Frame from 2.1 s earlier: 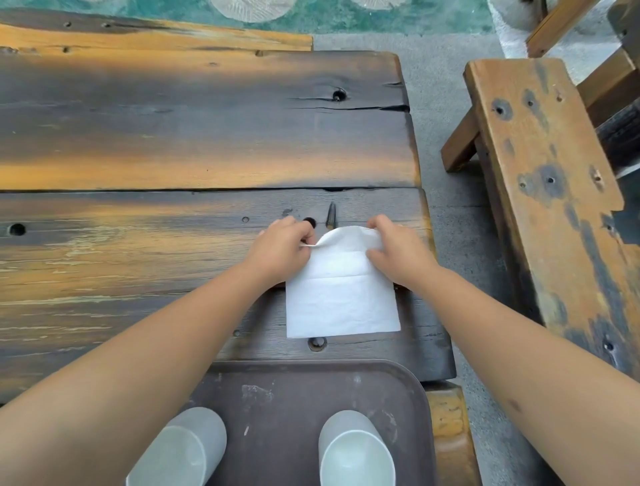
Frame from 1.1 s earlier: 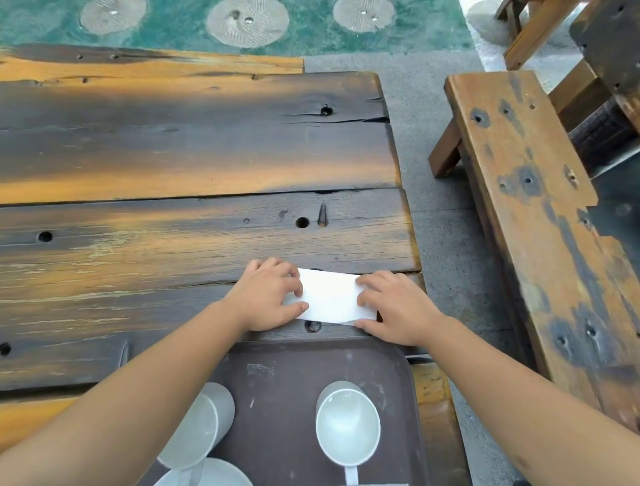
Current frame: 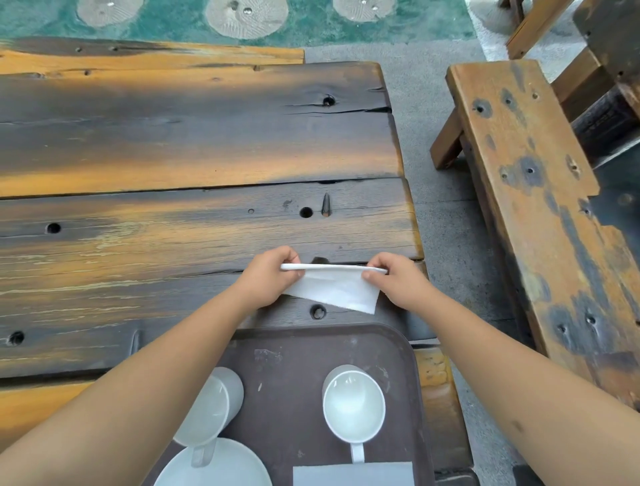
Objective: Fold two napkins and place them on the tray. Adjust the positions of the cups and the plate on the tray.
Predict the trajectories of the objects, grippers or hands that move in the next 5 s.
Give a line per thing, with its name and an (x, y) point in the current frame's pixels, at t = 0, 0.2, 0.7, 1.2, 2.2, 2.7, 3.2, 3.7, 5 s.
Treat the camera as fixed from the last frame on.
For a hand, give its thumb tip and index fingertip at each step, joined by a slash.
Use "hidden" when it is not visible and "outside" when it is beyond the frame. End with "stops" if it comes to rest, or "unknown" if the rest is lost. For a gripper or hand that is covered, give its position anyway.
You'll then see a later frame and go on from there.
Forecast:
white paper napkin: (334, 285) (337, 272) (349, 326) (362, 463) outside outside outside outside outside
left hand: (301, 269)/(296, 272) (301, 260)/(296, 263) (285, 304)/(295, 329) (285, 452)/(291, 485) outside outside outside outside outside
right hand: (363, 275)/(371, 278) (372, 262)/(377, 266) (408, 304)/(407, 319) (443, 458)/(427, 463) outside outside/(412, 480) outside/(415, 465) outside outside

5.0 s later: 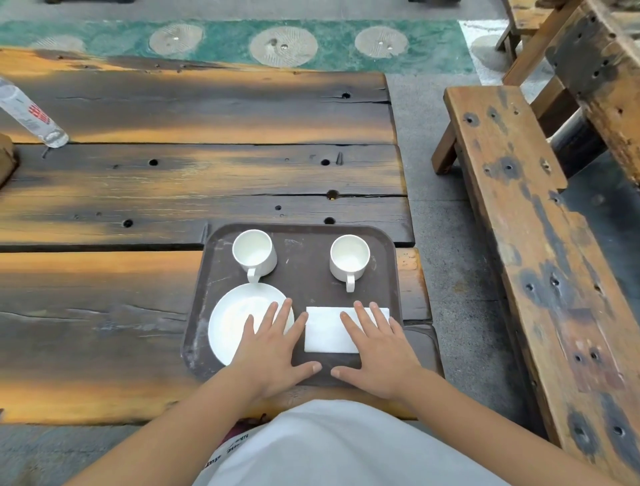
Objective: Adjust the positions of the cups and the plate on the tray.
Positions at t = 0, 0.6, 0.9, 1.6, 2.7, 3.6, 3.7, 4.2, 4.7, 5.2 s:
left hand: (317, 362)/(305, 308) (249, 301)/(240, 261) (235, 259)/(228, 232) (252, 270)/(251, 236) (255, 261)/(235, 231) (340, 265)/(333, 245) (344, 269)/(339, 249) (337, 267)/(333, 241) (333, 266)/(330, 240) (334, 266)/(326, 239)
right hand: (333, 368)/(343, 310) (285, 315)/(302, 273) (273, 276)/(291, 247) (263, 267)/(271, 244) (278, 275)/(293, 252) (361, 274)/(369, 240) (359, 275)/(363, 242) (346, 269)/(354, 245) stops

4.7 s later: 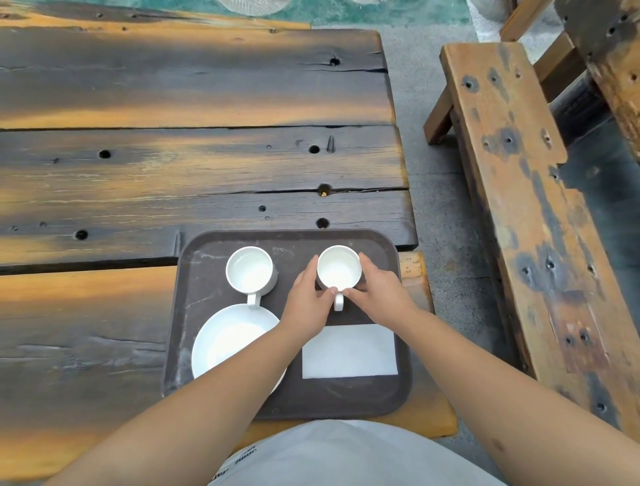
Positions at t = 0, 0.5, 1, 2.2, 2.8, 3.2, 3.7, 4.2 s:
white plate: (238, 351) (238, 351) (238, 351) (240, 359) (247, 357) (252, 357) stops
left hand: (332, 287)/(326, 254) (332, 286)/(322, 253) (335, 288)/(307, 253) (204, 366)/(199, 332) (196, 362)/(212, 345) (202, 364)/(217, 345) (206, 363)/(218, 344) (220, 359)/(210, 330)
right hand: (343, 288)/(353, 256) (344, 289)/(355, 254) (339, 291)/(361, 249) (283, 364)/(289, 349) (302, 354)/(300, 352) (309, 350)/(305, 349) (308, 353)/(305, 350) (311, 347)/(318, 335)

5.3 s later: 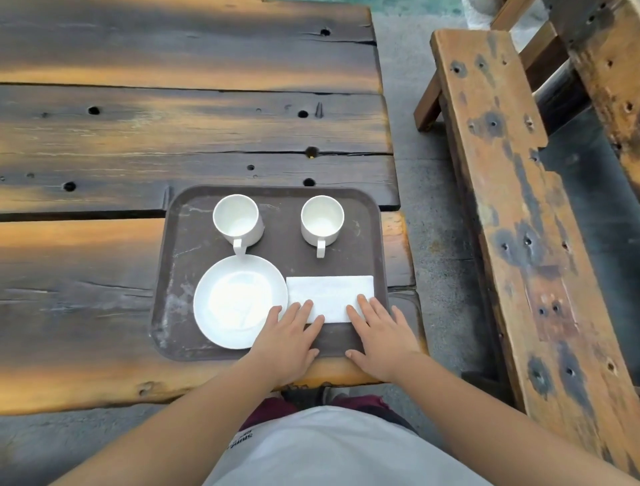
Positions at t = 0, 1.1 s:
left hand: (317, 348)/(319, 313) (321, 328)/(320, 292)
right hand: (345, 348)/(349, 302) (343, 325)/(347, 284)

